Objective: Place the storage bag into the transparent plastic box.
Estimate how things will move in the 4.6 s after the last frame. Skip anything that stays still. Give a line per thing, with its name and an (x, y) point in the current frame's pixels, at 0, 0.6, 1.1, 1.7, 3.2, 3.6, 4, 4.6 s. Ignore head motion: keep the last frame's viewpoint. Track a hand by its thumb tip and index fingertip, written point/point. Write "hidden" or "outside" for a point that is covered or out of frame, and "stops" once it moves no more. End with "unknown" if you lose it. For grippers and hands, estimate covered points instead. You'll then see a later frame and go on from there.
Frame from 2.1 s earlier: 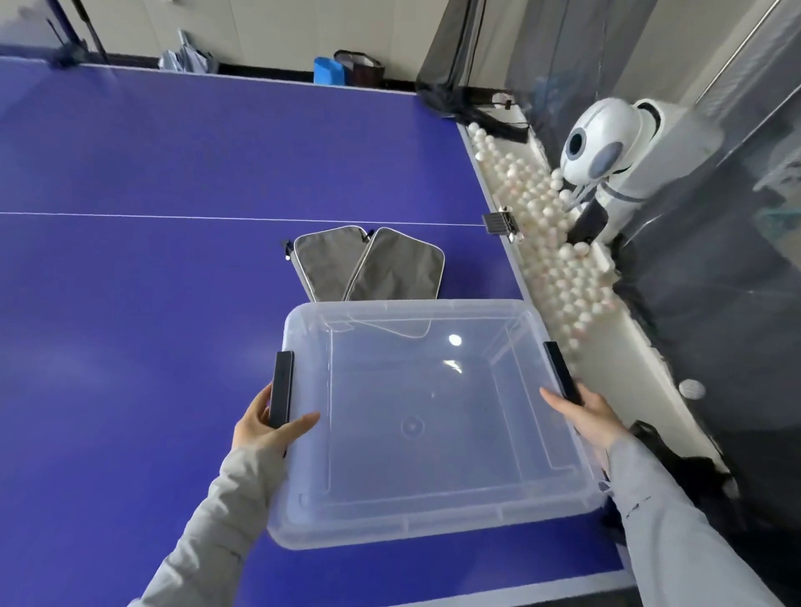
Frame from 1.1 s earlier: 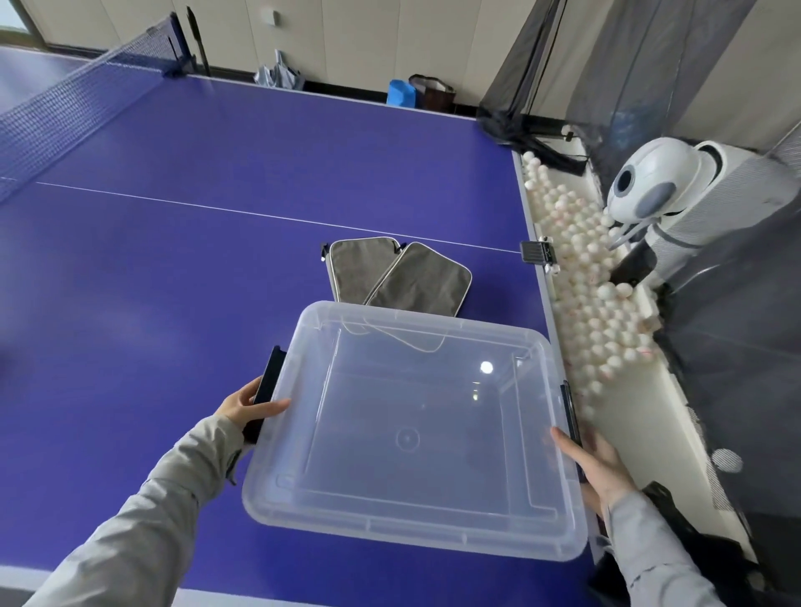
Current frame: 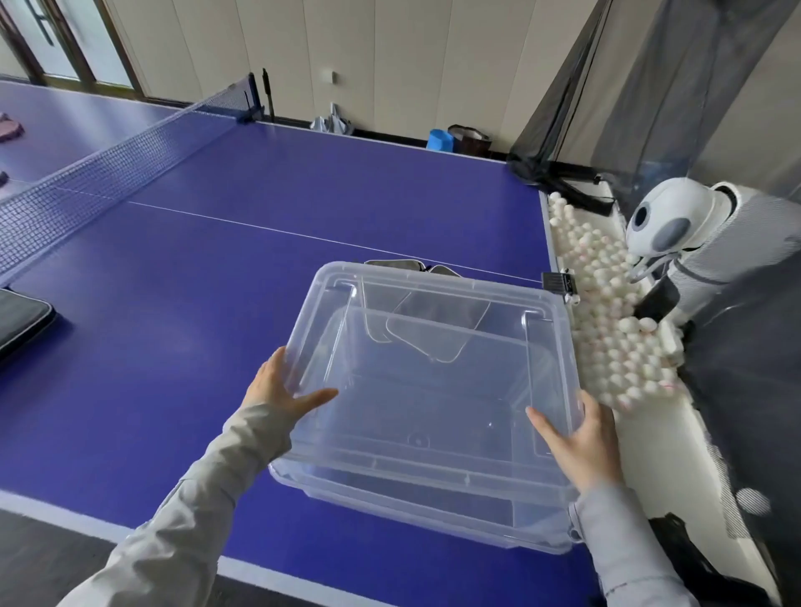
transparent plastic box lid: (433, 373) (355, 287) (235, 235) (248, 273) stops
gray zippered storage bag: (19, 319) (19, 319) (19, 319) (19, 319) (19, 319) outside outside (24, 286)
left hand: (335, 394)/(288, 345) (264, 298)/(225, 264) (168, 243)/(150, 225) (197, 277)/(182, 263) outside outside outside outside/(7, 302)
right hand: (530, 413)/(574, 389) (439, 316)/(485, 302) (285, 252)/(334, 250) (287, 288)/(326, 288) (107, 347)/(158, 331) outside/(35, 342) outside/(24, 335) (1, 287)/(65, 299)

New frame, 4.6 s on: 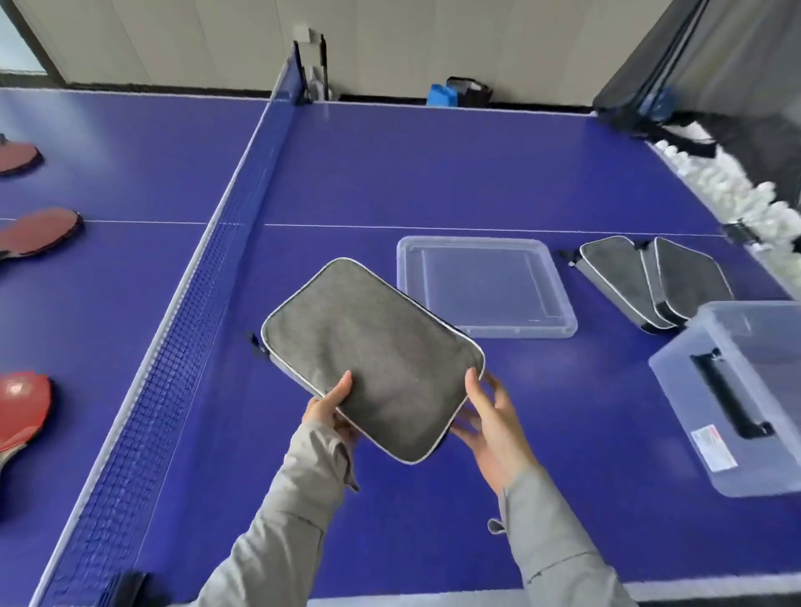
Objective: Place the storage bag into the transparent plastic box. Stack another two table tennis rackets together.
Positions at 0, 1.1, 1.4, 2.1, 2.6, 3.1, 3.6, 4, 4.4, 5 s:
gray zippered storage bag: (372, 359) outside outside outside (792, 417) outside outside outside hidden hidden
left hand: (359, 378)/(358, 383) outside/(791, 375) outside (774, 421)/(719, 388) (761, 437)/(697, 407) (796, 412)/(729, 380) outside/(766, 350) (707, 549)/(636, 529) outside outside
right hand: (464, 372)/(466, 365) outside outside outside outside outside outside (743, 500)/(702, 439) outside outside

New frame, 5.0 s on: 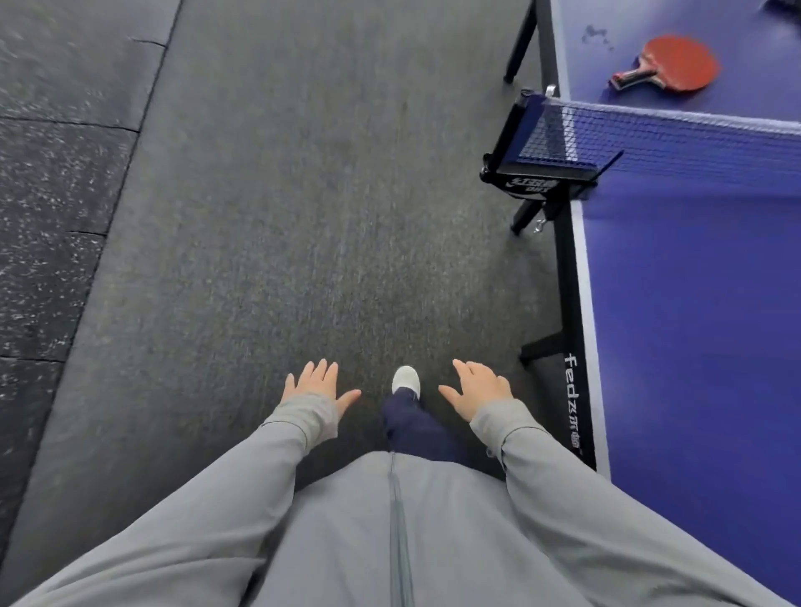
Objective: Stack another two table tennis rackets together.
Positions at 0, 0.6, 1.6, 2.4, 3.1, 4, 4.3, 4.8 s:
red racket with red and black handle: (675, 65) (675, 65) (675, 65) (675, 65) (675, 65) (741, 61) (768, 72) (781, 75)
left hand: (357, 388)/(332, 360) (318, 253)/(304, 255) (341, 50)/(332, 50) outside outside outside (778, 3)/outside outside
right hand: (442, 384)/(457, 359) (413, 258)/(427, 254) (412, 81)/(426, 87) (482, 14)/(498, 37) (610, 46)/(629, 68) (697, 41)/(695, 53) (721, 46)/(718, 56) (728, 49)/(727, 56)

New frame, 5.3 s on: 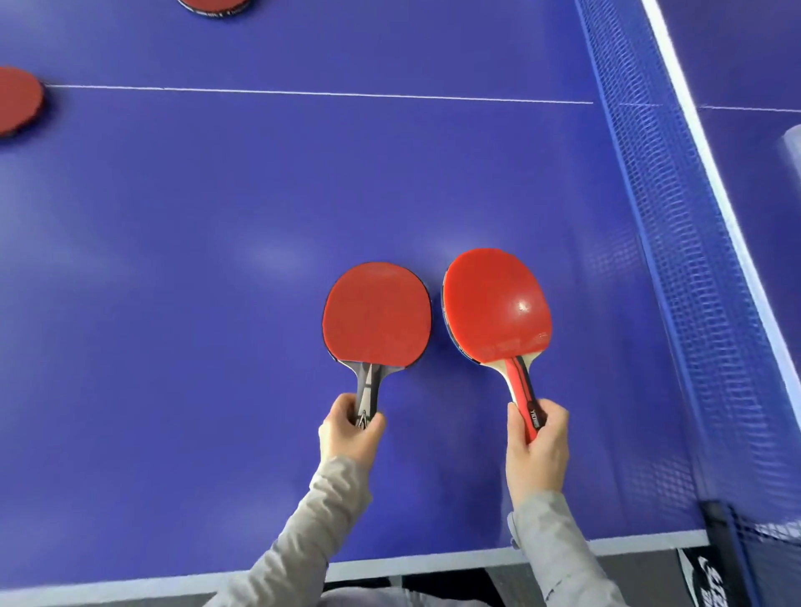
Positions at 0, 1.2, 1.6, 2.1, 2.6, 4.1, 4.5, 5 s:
red racket with red and black handle: (498, 313) (420, 337) (413, 334) (460, 399) outside outside outside outside
dark red racket with black and gray handle: (377, 320) (370, 352) (363, 350) (399, 408) (508, 593) outside outside outside
left hand: (376, 417)/(368, 419) (414, 453)/(429, 422) (430, 415)/(417, 421) (440, 519)/(418, 506) outside outside outside outside
right hand: (512, 407)/(528, 407) (409, 447)/(428, 424) (449, 481)/(468, 443) (522, 597)/(547, 547) outside outside outside outside

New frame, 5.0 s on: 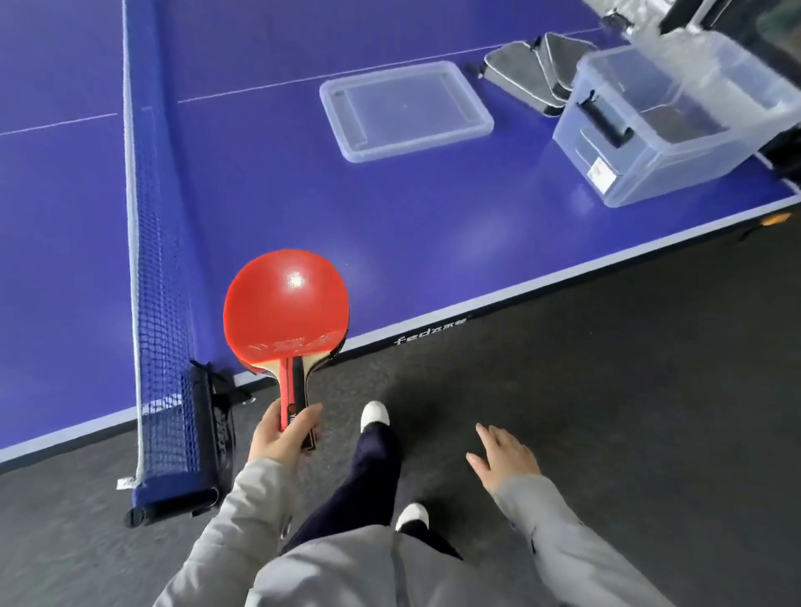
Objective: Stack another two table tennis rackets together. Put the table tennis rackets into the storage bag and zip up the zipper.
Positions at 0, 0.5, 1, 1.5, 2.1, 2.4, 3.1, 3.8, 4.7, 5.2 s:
red racket with red and black handle: (287, 314) (237, 248) (239, 250) (235, 257) (237, 257) (230, 260) stops
dark red racket with black and gray handle: (307, 363) (223, 291) (217, 287) (212, 294) (217, 296) (255, 286) stops
left hand: (323, 404)/(312, 409) (274, 298)/(269, 302) (265, 292)/(258, 301) (251, 300)/(238, 309) (257, 300)/(242, 310) (259, 307)/(213, 302) (518, 206)/(465, 190) (612, 85)/(570, 70) (581, 51)/(564, 76) (579, 51)/(560, 76)
right hand: (470, 449)/(479, 418) (394, 309)/(397, 281) (379, 286)/(383, 250) (381, 292)/(384, 251) (382, 291)/(384, 251) (387, 283)/(390, 247) (592, 236)/(611, 200) (691, 91)/(708, 61) (603, 38)/(613, 47) (585, 39)/(599, 42)

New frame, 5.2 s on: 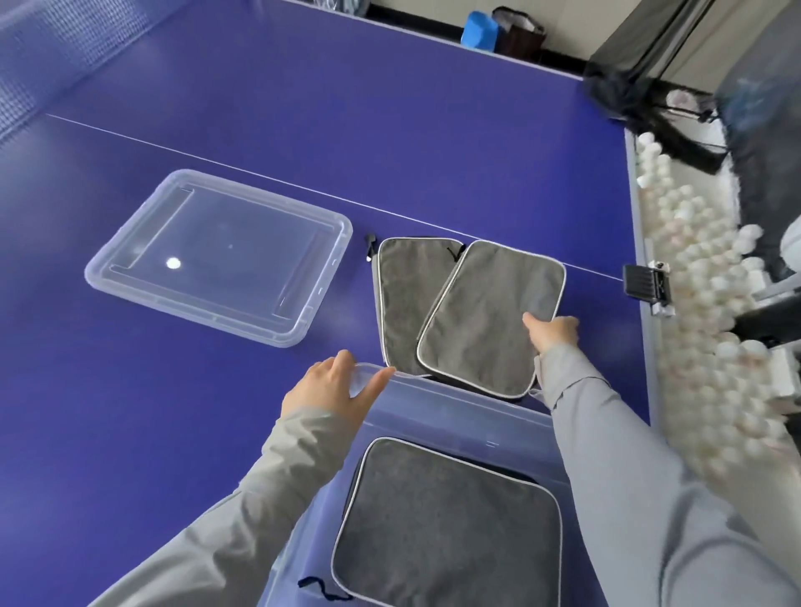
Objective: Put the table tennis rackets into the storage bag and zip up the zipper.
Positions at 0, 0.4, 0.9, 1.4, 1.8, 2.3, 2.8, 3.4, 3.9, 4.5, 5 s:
gray zippered storage bag: (492, 318) (536, 237) (101, 298) outside outside outside outside outside outside outside outside
left hand: (385, 365)/(348, 376) (356, 347)/(350, 352) (65, 267)/(97, 248) outside outside outside outside outside outside outside outside
right hand: (526, 316)/(557, 327) (587, 237)/(611, 251) (176, 292)/(228, 281) outside outside outside outside outside outside outside outside

